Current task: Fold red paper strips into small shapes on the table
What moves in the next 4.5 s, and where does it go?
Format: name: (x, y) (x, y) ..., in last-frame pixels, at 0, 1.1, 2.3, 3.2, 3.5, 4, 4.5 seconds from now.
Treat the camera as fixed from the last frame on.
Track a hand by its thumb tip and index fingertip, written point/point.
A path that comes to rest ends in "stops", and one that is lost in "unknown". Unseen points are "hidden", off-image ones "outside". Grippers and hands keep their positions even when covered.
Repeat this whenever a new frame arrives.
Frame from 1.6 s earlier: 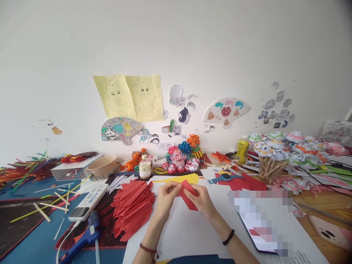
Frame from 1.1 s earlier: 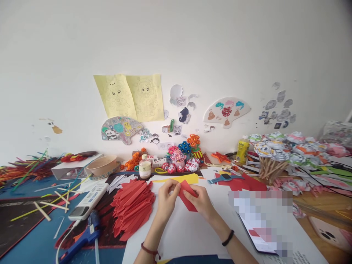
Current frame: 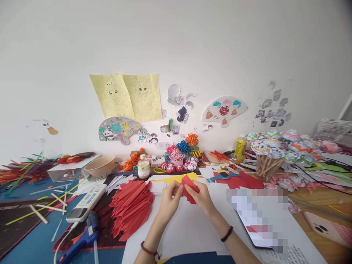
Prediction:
red paper piece with folded corners: (189, 188) (189, 194) (184, 180) (187, 182) (184, 180) stops
left hand: (183, 186)/(182, 194) (182, 185)/(179, 193) (185, 186)/(184, 190) (184, 194)/(185, 194) (181, 190)/(184, 192) (180, 186)/(182, 187) (180, 185)/(180, 183)
right hand: (186, 185)/(187, 193) (183, 189)/(189, 197) (188, 183)/(186, 179) (189, 186)/(194, 194) (186, 187)/(188, 193) (186, 187)/(184, 188) (185, 190)/(182, 187)

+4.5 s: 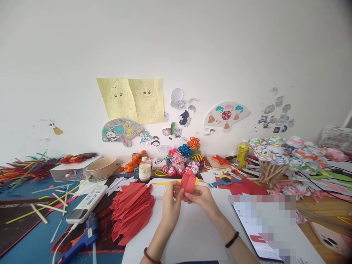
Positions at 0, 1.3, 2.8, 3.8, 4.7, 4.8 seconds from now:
red paper piece with folded corners: (188, 183) (188, 186) (190, 183) (190, 186) (188, 192) (189, 192)
left hand: (182, 188)/(182, 186) (182, 187)/(182, 196) (187, 192)/(188, 201) (184, 188)/(185, 197) (182, 188)/(182, 194) (183, 188)/(183, 193)
right hand: (187, 193)/(184, 191) (186, 193)/(185, 197) (189, 190)/(188, 194) (187, 192)/(188, 200) (193, 184)/(191, 184) (194, 184)/(192, 184)

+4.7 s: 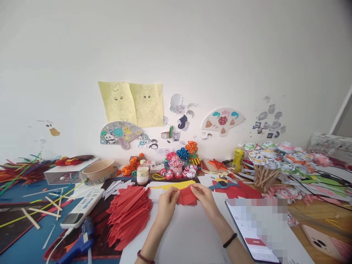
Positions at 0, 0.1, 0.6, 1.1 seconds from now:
red paper piece with folded corners: (186, 195) (187, 194) (184, 204) (183, 207)
left hand: (180, 190)/(180, 197) (181, 191)/(181, 195) (176, 204)/(178, 204) (175, 206)/(178, 205)
right hand: (191, 186)/(189, 187) (192, 187)/(190, 187) (187, 200)/(187, 199) (190, 206)/(188, 205)

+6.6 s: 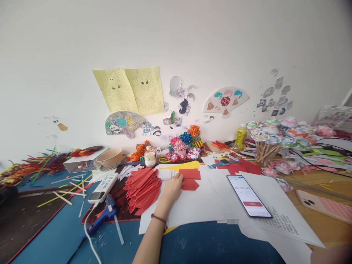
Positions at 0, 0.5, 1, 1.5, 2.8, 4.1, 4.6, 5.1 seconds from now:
red paper piece with folded corners: (189, 185) (189, 185) (189, 185) (188, 184) (189, 175) stops
left hand: (182, 183)/(183, 182) (182, 182)/(183, 181) (182, 183)/(183, 182) (182, 183)/(183, 182) (183, 171)/(182, 174) unknown

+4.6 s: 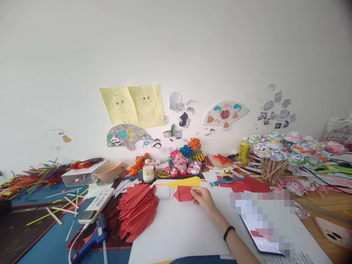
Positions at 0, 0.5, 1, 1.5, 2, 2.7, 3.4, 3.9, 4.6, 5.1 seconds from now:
red paper piece with folded corners: (184, 194) (185, 193) (188, 199) stops
right hand: (191, 189)/(189, 190) (192, 190)/(190, 189) (197, 198)/(193, 197) (193, 195)/(193, 198) (198, 196)/(191, 200) (196, 198)/(193, 204) (199, 198)/(191, 202) (195, 198)/(193, 205) (195, 200)/(190, 201) (197, 202)/(189, 200)

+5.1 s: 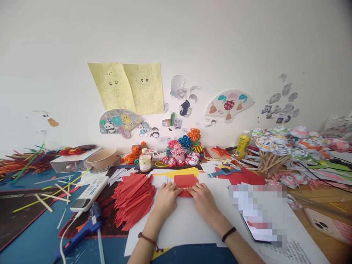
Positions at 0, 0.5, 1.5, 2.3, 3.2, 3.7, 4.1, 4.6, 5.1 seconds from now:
left hand: (175, 195)/(183, 191) (176, 192)/(179, 191) (184, 193)/(185, 198) (182, 192)/(185, 200) (179, 206)/(179, 201) (178, 202)/(178, 206) (177, 200)/(178, 202) stops
right hand: (196, 193)/(187, 191) (190, 189)/(189, 190) (190, 191)/(189, 195) (188, 192)/(190, 197) (191, 204)/(185, 195) (190, 199)/(191, 206) (190, 198)/(192, 201) stops

